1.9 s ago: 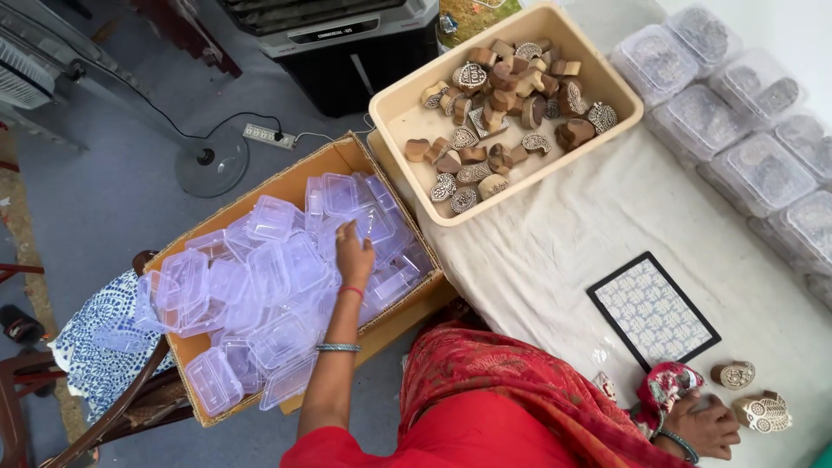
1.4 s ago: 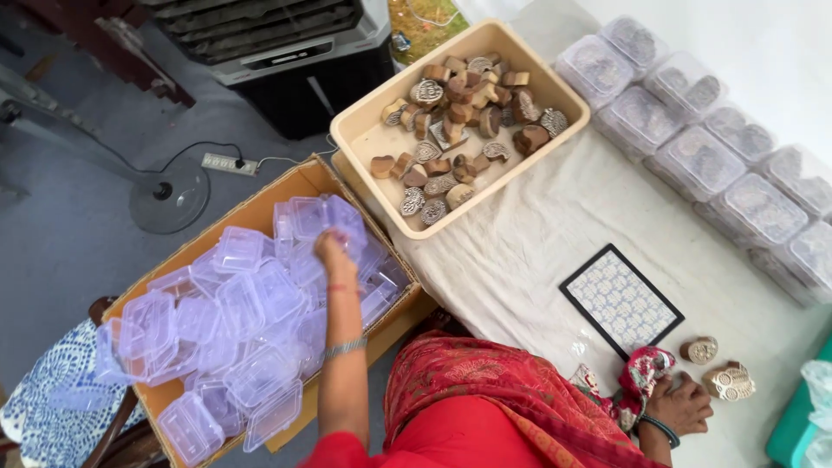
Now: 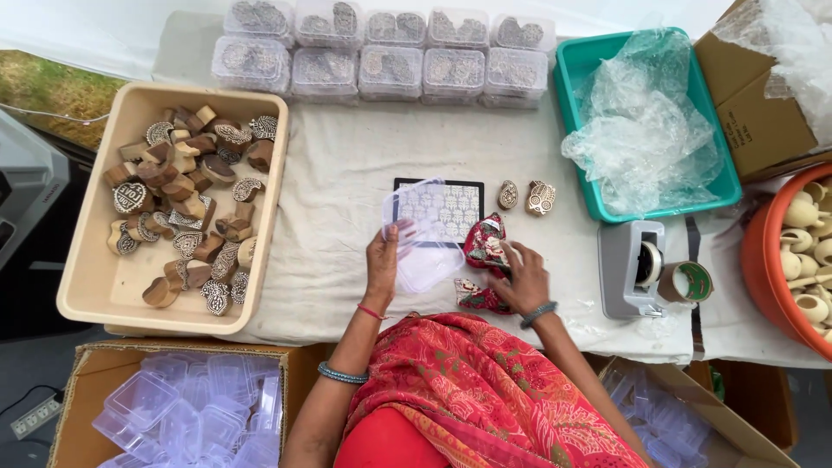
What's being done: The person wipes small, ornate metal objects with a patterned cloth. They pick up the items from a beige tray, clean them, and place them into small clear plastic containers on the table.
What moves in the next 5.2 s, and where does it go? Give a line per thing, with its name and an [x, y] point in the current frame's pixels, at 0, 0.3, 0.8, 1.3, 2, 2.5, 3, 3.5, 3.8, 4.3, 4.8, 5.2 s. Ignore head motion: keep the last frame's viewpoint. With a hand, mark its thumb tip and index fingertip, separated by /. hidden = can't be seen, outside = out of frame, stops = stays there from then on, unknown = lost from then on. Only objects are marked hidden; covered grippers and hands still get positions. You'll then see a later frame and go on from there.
clear plastic hinged container: [421, 237] [423, 227] [457, 194] [456, 195] [457, 233] [452, 237] [444, 226] [448, 233] [445, 213] [435, 211] [444, 205] [459, 192]
red patterned cloth: [485, 260] [485, 255] [479, 206] [474, 211] [481, 207] [460, 209] [447, 233] [475, 208] [454, 218] [463, 232] [453, 233] [458, 272]
left hand: [395, 228]/[408, 222] [393, 217]/[407, 210] [440, 203]/[449, 189] [433, 197]/[444, 194] [440, 214]/[450, 212] [448, 234]/[444, 218] [425, 233]/[436, 206] [435, 219]/[447, 211] [428, 210]/[437, 195] [409, 196]/[421, 176] [421, 190]/[433, 177] [439, 186]/[450, 173]
right hand: [483, 276]/[497, 243] [498, 302]/[506, 260] [454, 243]/[453, 225] [452, 233]/[456, 235] [488, 204]/[489, 186] [464, 213]/[470, 193] [445, 245]/[437, 223] [471, 221]/[475, 196] [443, 238]/[449, 222] [468, 239]/[464, 222] [445, 243]/[443, 223] [442, 253]/[435, 240]

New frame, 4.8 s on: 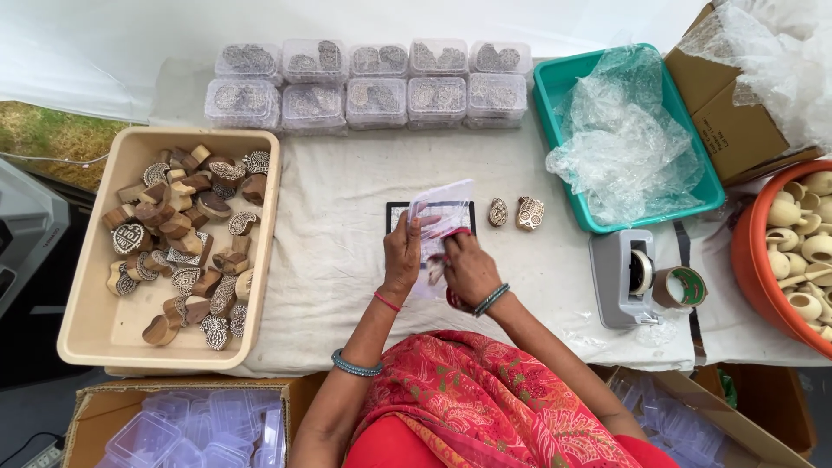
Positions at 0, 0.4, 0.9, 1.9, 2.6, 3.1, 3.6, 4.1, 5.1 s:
clear plastic hinged container: [439, 231] [454, 218] [449, 230] [407, 207] [451, 231] [460, 245] [438, 229] [438, 219] [444, 215]
red patterned cloth: [450, 257] [457, 296] [459, 262] [482, 264] [492, 264] [470, 258] [494, 259] [480, 235] [477, 235]
left hand: [417, 218]/[427, 205] [433, 213]/[444, 200] [436, 203]/[437, 209] [360, 214]/[382, 209] [414, 195]/[438, 199] [431, 199]/[442, 180] [399, 208]/[415, 202] [426, 222]/[425, 207] [438, 232]/[440, 215]
right hand: [444, 268]/[440, 248] [441, 278]/[434, 265] [457, 281]/[447, 267] [492, 259]/[493, 244] [484, 224]/[477, 217] [477, 233]/[469, 223] [471, 276]/[497, 229] [479, 230]/[487, 209] [480, 240]/[483, 214]

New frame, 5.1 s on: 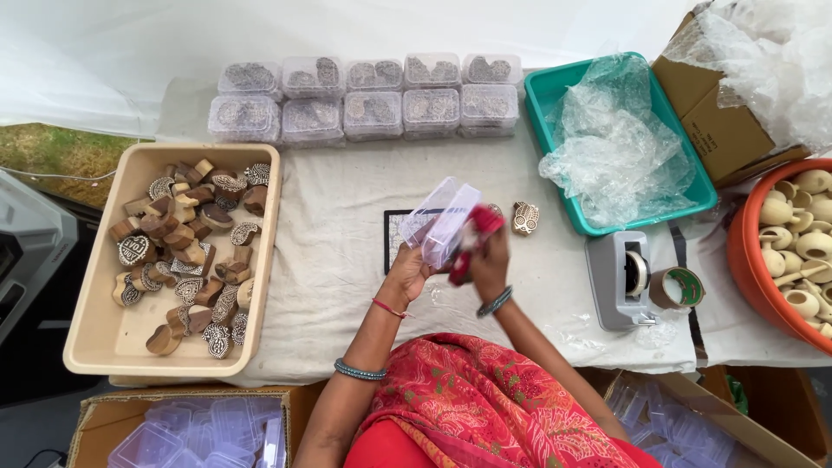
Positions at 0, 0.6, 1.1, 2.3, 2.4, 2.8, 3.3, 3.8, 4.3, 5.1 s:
clear plastic hinged container: [441, 221] [434, 256] [432, 260] [427, 259] [419, 248] [430, 243] [412, 253] [433, 250] [416, 244] [430, 229]
red patterned cloth: [473, 241] [466, 242] [465, 255] [471, 254] [471, 269] [451, 257] [516, 280] stops
owl-shaped carved stamp block: [525, 218] [525, 218] [525, 218] [525, 218] [525, 218] [525, 218] [525, 218] [525, 218] [525, 218] [505, 217]
left hand: [435, 238]/[437, 222] [433, 243]/[423, 221] [428, 249]/[413, 226] [413, 248]/[411, 231] [397, 241]/[397, 227] [414, 246]/[421, 226] [394, 245]/[390, 231] [420, 258]/[407, 237] [418, 290]/[398, 255] [421, 296]/[416, 265]
right hand: [476, 246]/[479, 220] [471, 245]/[475, 222] [466, 257]/[464, 230] [467, 246]/[466, 228] [468, 261]/[466, 236] [458, 276]/[451, 253] [512, 287]/[510, 272] [460, 235]/[459, 234] [441, 207]/[437, 211] [532, 237]/[543, 223]

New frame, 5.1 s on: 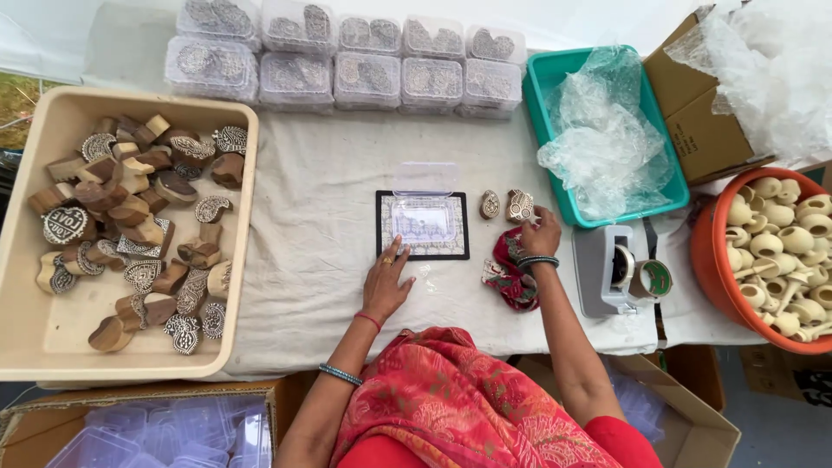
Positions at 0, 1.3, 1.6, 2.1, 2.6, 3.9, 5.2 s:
owl-shaped carved stamp block: [520, 205] [448, 217] [419, 223] [433, 219] [439, 220] hidden [444, 220]
small oval carved stamp block: [489, 204] [489, 204] [489, 204] [489, 204] [489, 204] [418, 226] [421, 223]
left hand: [412, 279]/[408, 246] [412, 284]/[414, 261] stops
right hand: [521, 220]/[532, 207] [454, 237]/[446, 192] [426, 242]/[415, 200] [442, 234]/[438, 201] [444, 233]/[445, 206] [414, 240]/[414, 208] [458, 173]/[466, 157]

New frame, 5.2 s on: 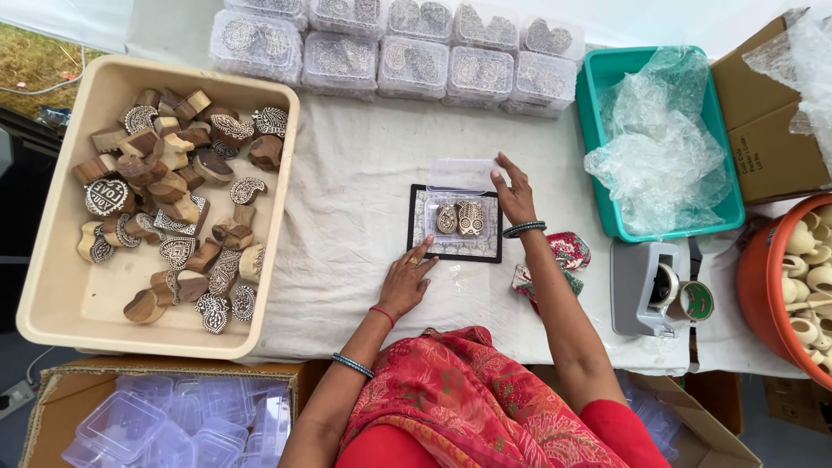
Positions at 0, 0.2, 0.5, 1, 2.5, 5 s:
clear plastic hinged container: [462, 208] [461, 218] [464, 223] [464, 221] [460, 225] [497, 205]
left hand: [428, 282]/[438, 260] [432, 283]/[439, 260] [439, 252]/[431, 224] [440, 245]/[437, 217] [436, 245]/[434, 218] unknown
right hand: [493, 173]/[502, 156] [494, 191]/[494, 191] [484, 237]/[489, 225] [481, 240]/[490, 217] [473, 250]/[480, 206] [474, 251]/[464, 218]

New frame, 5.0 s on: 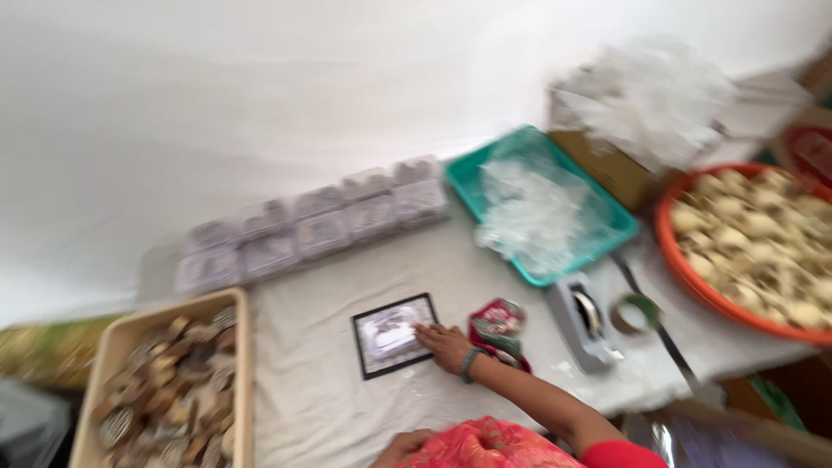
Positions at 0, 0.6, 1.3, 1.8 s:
crumpled clear bubble wrap: [536, 208] [536, 208] [545, 189] [538, 195]
right hand: [439, 358]/[417, 331] [501, 274]/[496, 262] [570, 222]/[561, 209] [554, 222]/[566, 205]

